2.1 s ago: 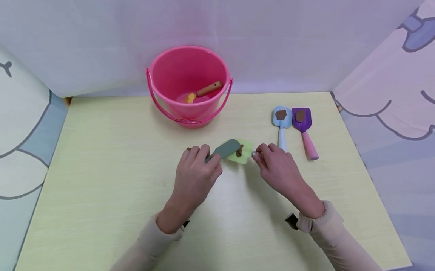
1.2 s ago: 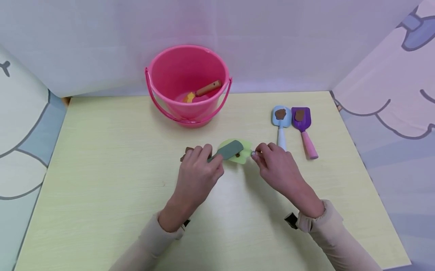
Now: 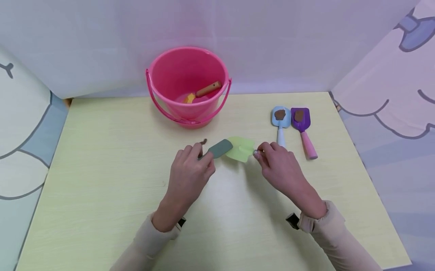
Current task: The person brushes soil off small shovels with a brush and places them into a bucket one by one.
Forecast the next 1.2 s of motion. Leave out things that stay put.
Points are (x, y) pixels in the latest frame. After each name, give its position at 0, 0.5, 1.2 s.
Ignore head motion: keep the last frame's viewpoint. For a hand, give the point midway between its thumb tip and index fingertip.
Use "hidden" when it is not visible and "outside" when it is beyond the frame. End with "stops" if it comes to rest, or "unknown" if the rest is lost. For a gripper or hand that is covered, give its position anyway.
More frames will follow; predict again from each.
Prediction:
gray-green spatula: (220, 148) (212, 150) (211, 153)
light green shovel: (241, 150) (246, 143) (247, 85)
left hand: (207, 162) (201, 162) (199, 167)
right hand: (258, 155) (265, 149) (274, 94)

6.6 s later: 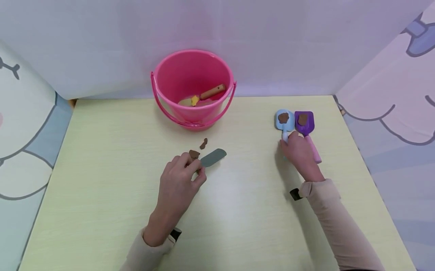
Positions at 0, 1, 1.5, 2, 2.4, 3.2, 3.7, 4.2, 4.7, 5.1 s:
gray-green spatula: (213, 157) (219, 158) (221, 157) (223, 156) (229, 153) (230, 152) (229, 153) (226, 154) (227, 154) (230, 155)
light blue shovel: (285, 131) (268, 133) (264, 140) (259, 142) (255, 145) (250, 151) (251, 153) (249, 155) (248, 158) (247, 158)
broad brown soil patch: (283, 118) (256, 124) (248, 136) (242, 138) (239, 141) (229, 145) (236, 152) (236, 154) (233, 159) (233, 159)
left hand: (201, 172) (207, 171) (208, 170) (210, 168) (216, 166) (218, 165) (217, 167) (214, 167) (214, 166) (217, 167)
right hand: (290, 141) (282, 141) (279, 142) (274, 145) (271, 148) (266, 154) (268, 156) (265, 157) (264, 161) (263, 162)

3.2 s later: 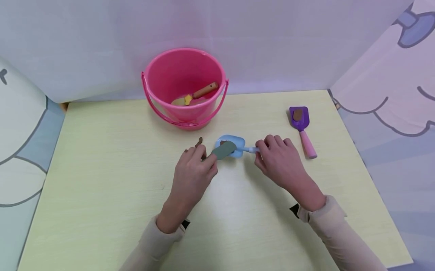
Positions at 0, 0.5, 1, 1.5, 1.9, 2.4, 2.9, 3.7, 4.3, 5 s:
broad brown soil patch: (224, 143) (231, 150) (230, 152) (228, 157) (228, 157) (227, 156) (226, 156) (227, 156) (227, 150) (232, 154)

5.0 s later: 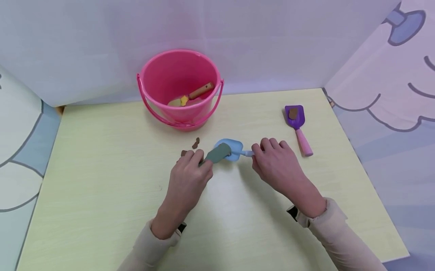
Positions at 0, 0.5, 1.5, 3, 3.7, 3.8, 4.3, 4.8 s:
gray-green spatula: (218, 154) (216, 151) (221, 153) (221, 153) (212, 146) (214, 146) (221, 153) (218, 150)
broad brown soil patch: (228, 154) (227, 151) (222, 144) (221, 145) (223, 150) (225, 150) (220, 146) (226, 153)

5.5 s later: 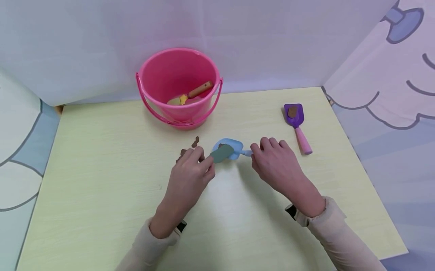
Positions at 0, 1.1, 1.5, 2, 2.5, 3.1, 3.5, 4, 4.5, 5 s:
gray-green spatula: (222, 154) (217, 147) (220, 150) (215, 147) (221, 151) (216, 147) (213, 145) (219, 150) (207, 143) (204, 142)
left hand: (210, 167) (208, 163) (211, 166) (205, 161) (210, 166) (205, 161) (204, 160) (208, 165) (198, 157) (195, 156)

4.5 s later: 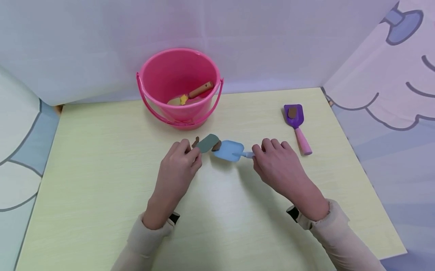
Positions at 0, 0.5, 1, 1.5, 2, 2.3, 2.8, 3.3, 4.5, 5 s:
gray-green spatula: (207, 143) (204, 142) (212, 146) (206, 145) (202, 144) (203, 144) (207, 144) (223, 150) (222, 148) (212, 143)
left hand: (198, 157) (196, 156) (201, 161) (196, 159) (192, 160) (193, 160) (195, 162) (211, 168) (211, 167) (203, 161)

